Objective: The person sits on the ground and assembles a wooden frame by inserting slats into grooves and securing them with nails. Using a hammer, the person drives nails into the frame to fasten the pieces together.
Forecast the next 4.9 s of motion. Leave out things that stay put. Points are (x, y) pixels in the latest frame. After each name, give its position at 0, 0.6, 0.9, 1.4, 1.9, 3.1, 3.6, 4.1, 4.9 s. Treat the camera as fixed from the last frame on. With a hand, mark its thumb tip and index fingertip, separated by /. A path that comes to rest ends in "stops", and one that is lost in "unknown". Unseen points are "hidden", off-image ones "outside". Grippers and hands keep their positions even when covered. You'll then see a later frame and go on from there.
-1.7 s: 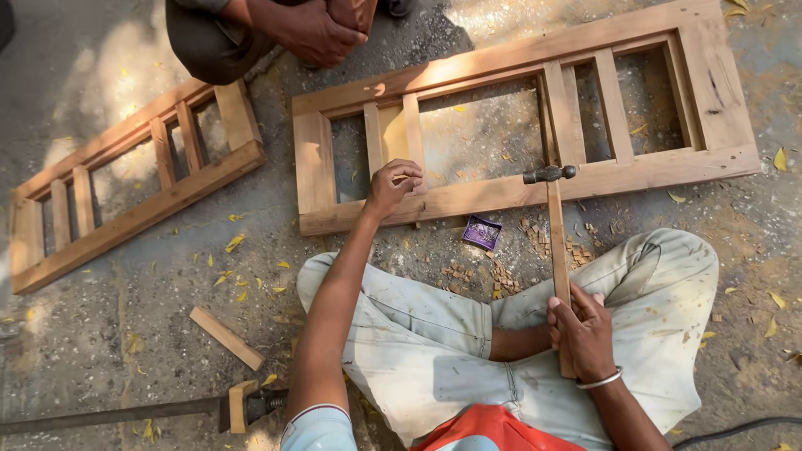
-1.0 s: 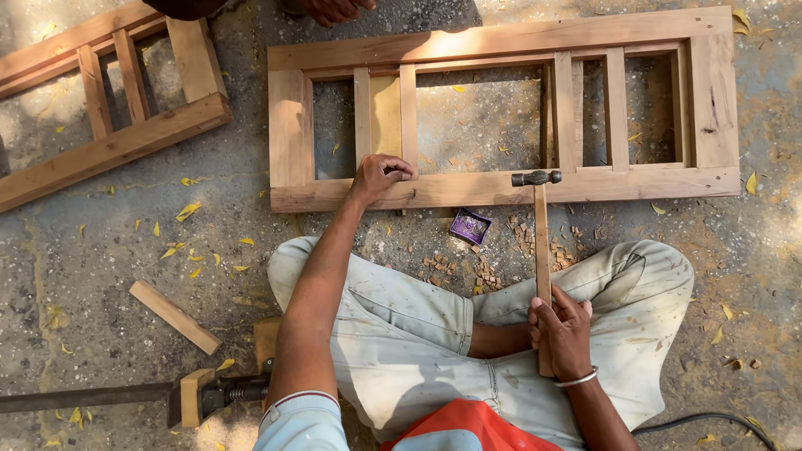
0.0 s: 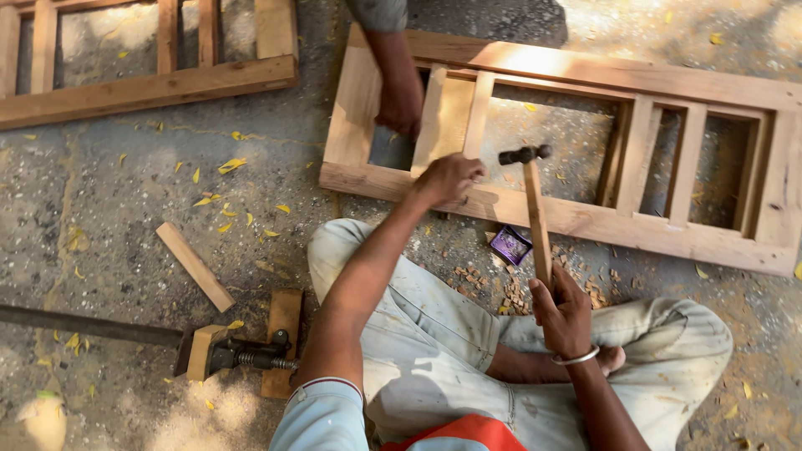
ball-peen hammer with wooden handle: (538, 223) (565, 217) (555, 217) (551, 221) (546, 238) (504, 237) (515, 222) (506, 225) (510, 225)
small nail: hidden hidden hidden (477, 162) (464, 181) (465, 180) hidden hidden hidden
left hand: (477, 178)/(483, 173) (507, 196)/(509, 191) (511, 193)/(511, 188) (475, 164)/(478, 159) (463, 181)/(466, 166) (465, 185)/(474, 165) (450, 152)/(474, 149) (440, 163)/(474, 153) (440, 162)/(474, 153)
right hand: (534, 281)/(538, 265) (548, 268)/(547, 266) (542, 269)/(540, 266) (537, 272)/(537, 268) (531, 286)/(533, 292) (511, 281)/(522, 268) (520, 274)/(533, 261) (518, 273)/(527, 263) (523, 271)/(530, 268)

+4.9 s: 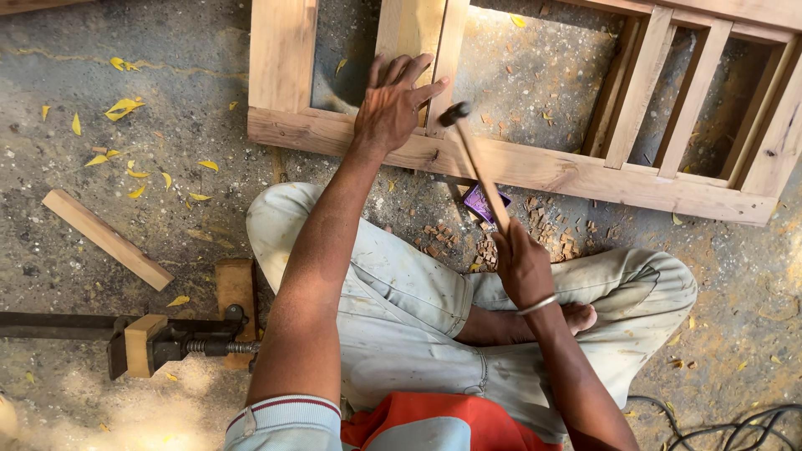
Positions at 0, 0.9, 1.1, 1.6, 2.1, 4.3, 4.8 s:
ball-peen hammer with wooden handle: (484, 179) (509, 164) (491, 179) (506, 172) (485, 176) (488, 182) (511, 175)
right hand: (496, 233)/(504, 228) (506, 234)/(514, 226) (502, 234)/(510, 226) (507, 235)/(516, 229) (503, 235)/(513, 220) (506, 233)/(514, 217) (513, 230)/(524, 218)

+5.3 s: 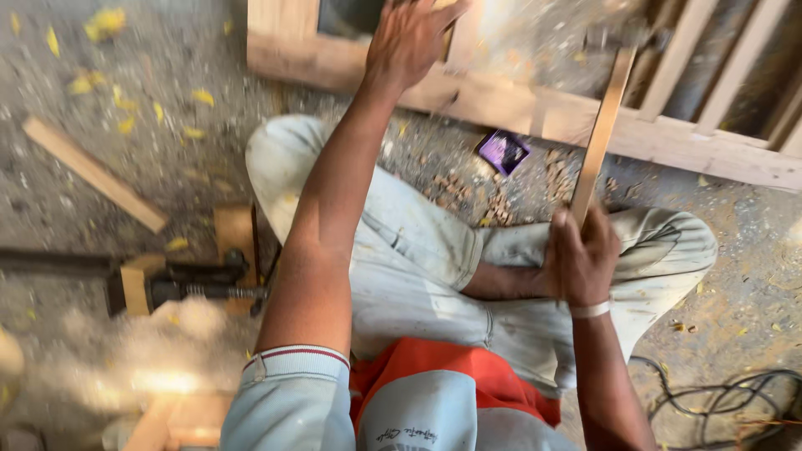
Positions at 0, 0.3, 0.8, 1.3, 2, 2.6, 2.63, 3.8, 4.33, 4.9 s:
ball-peen hammer with wooden handle: (598, 144) (550, 274) (481, 284) stops
wooden frame with four slats: (551, 31) (551, 31) (551, 31) (582, 6) outside outside outside (583, 14) stops
left hand: (438, 15)/(459, 1) (462, 63)/outside (437, 39)/(437, 4) (536, 145)/(553, 74) (481, 129)/(492, 70) (490, 133)/(496, 64) (490, 133)/(498, 63) (498, 150)/(489, 144) (494, 157)/(489, 143) (523, 134)/(526, 131)
right hand: (563, 216)/(563, 214) (531, 309)/(530, 313) (563, 271)/(569, 267) (793, 110)/(795, 149) (729, 111)/(743, 144) (734, 97)/(758, 130) (733, 99)/(760, 131) (490, 321)/(511, 342) (490, 310)/(508, 332) (490, 311)/(507, 331)

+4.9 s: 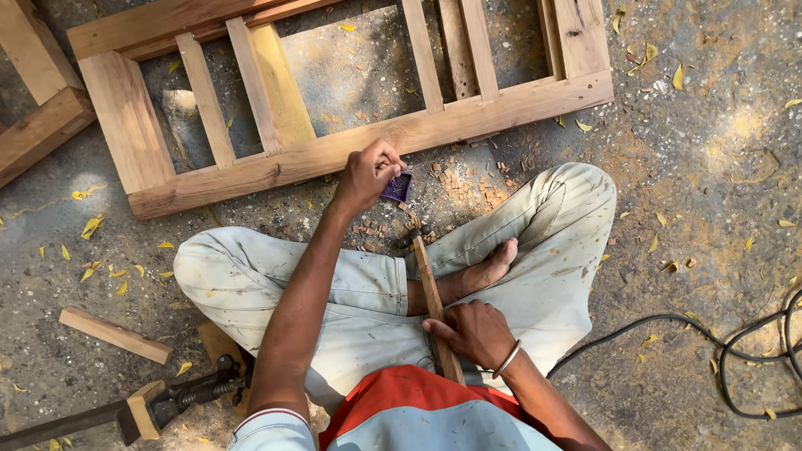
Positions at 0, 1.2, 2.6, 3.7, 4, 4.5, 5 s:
ball-peen hammer with wooden handle: (434, 304) (562, 100) (517, 114) (516, 107) (520, 104) (531, 100) (508, 120)
small nail: (393, 174) (439, 105) (436, 109) hidden hidden hidden hidden
left hand: (395, 164)/(396, 161) (442, 107)/(435, 60) (440, 112)/(434, 72) (407, 103)/(436, 96) (404, 110)/(434, 98) (398, 109)/(432, 85) (399, 111)/(433, 88)
right hand: (426, 324)/(460, 337) (575, 171)/(570, 172) (545, 126)/(572, 125) (551, 131)/(568, 133) (553, 129)/(574, 137) (555, 129)/(577, 138) (552, 135)/(570, 138)

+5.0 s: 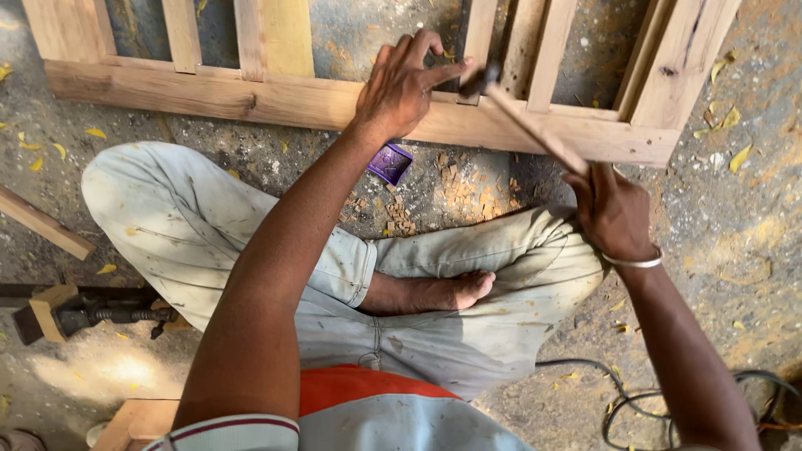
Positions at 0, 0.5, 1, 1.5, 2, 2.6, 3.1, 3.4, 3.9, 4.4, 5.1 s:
ball-peen hammer with wooden handle: (536, 132) (541, 126) (536, 183) (479, 187) (495, 160) (473, 172) (483, 165) (471, 170) (485, 172) (495, 170) (475, 175)
left hand: (418, 77)/(469, 67) (414, 73)/(469, 64) (415, 74)/(463, 63) (422, 73)/(458, 51) (424, 76)/(462, 51) (422, 78)/(455, 56) (420, 76)/(457, 52) (421, 76)/(457, 54) (422, 76)/(460, 54) (425, 72)/(460, 47) (430, 73)/(465, 56)
right hand: (574, 178)/(591, 187) (569, 183)/(581, 195) (526, 261)/(530, 269) (455, 267)/(488, 240) (464, 244)/(497, 216) (457, 238)/(489, 212) (452, 240)/(486, 217) (448, 239)/(481, 213) (450, 245)/(482, 226) (449, 243)/(481, 231) (432, 234)/(458, 224)

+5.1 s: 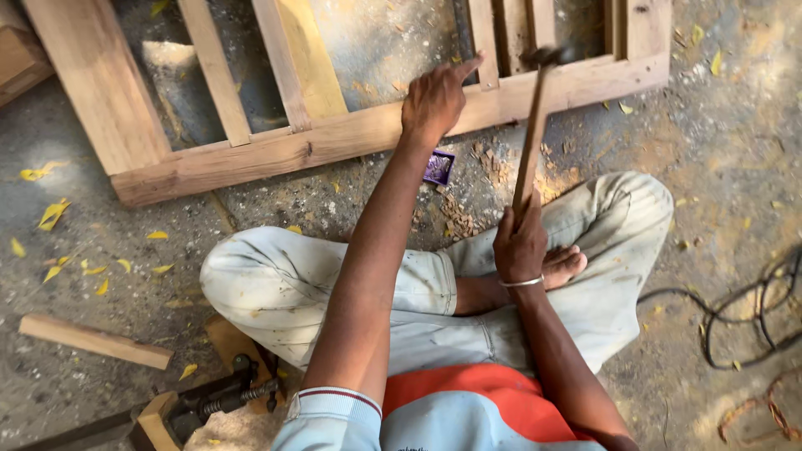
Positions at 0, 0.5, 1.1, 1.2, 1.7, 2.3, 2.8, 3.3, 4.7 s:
ball-peen hammer with wooden handle: (531, 140) (523, 136) (495, 145) (505, 138) (521, 142) (510, 137) (673, 229) (647, 238) (637, 235)
left hand: (449, 78)/(474, 55) (451, 74)/(477, 50) (448, 72)/(474, 33) (448, 72)/(474, 34) (449, 74)/(474, 37) (445, 75)/(473, 36) (449, 131)/(440, 122) (410, 157)/(405, 162) (529, 41)/(521, 21)
right hand: (509, 208)/(530, 189) (488, 181)/(487, 196) (478, 186)/(483, 201) (483, 184)/(487, 201) (476, 186)/(476, 199) (481, 184)/(483, 206) (630, 271)/(627, 290) (614, 281)/(613, 288) (611, 273)/(609, 285)

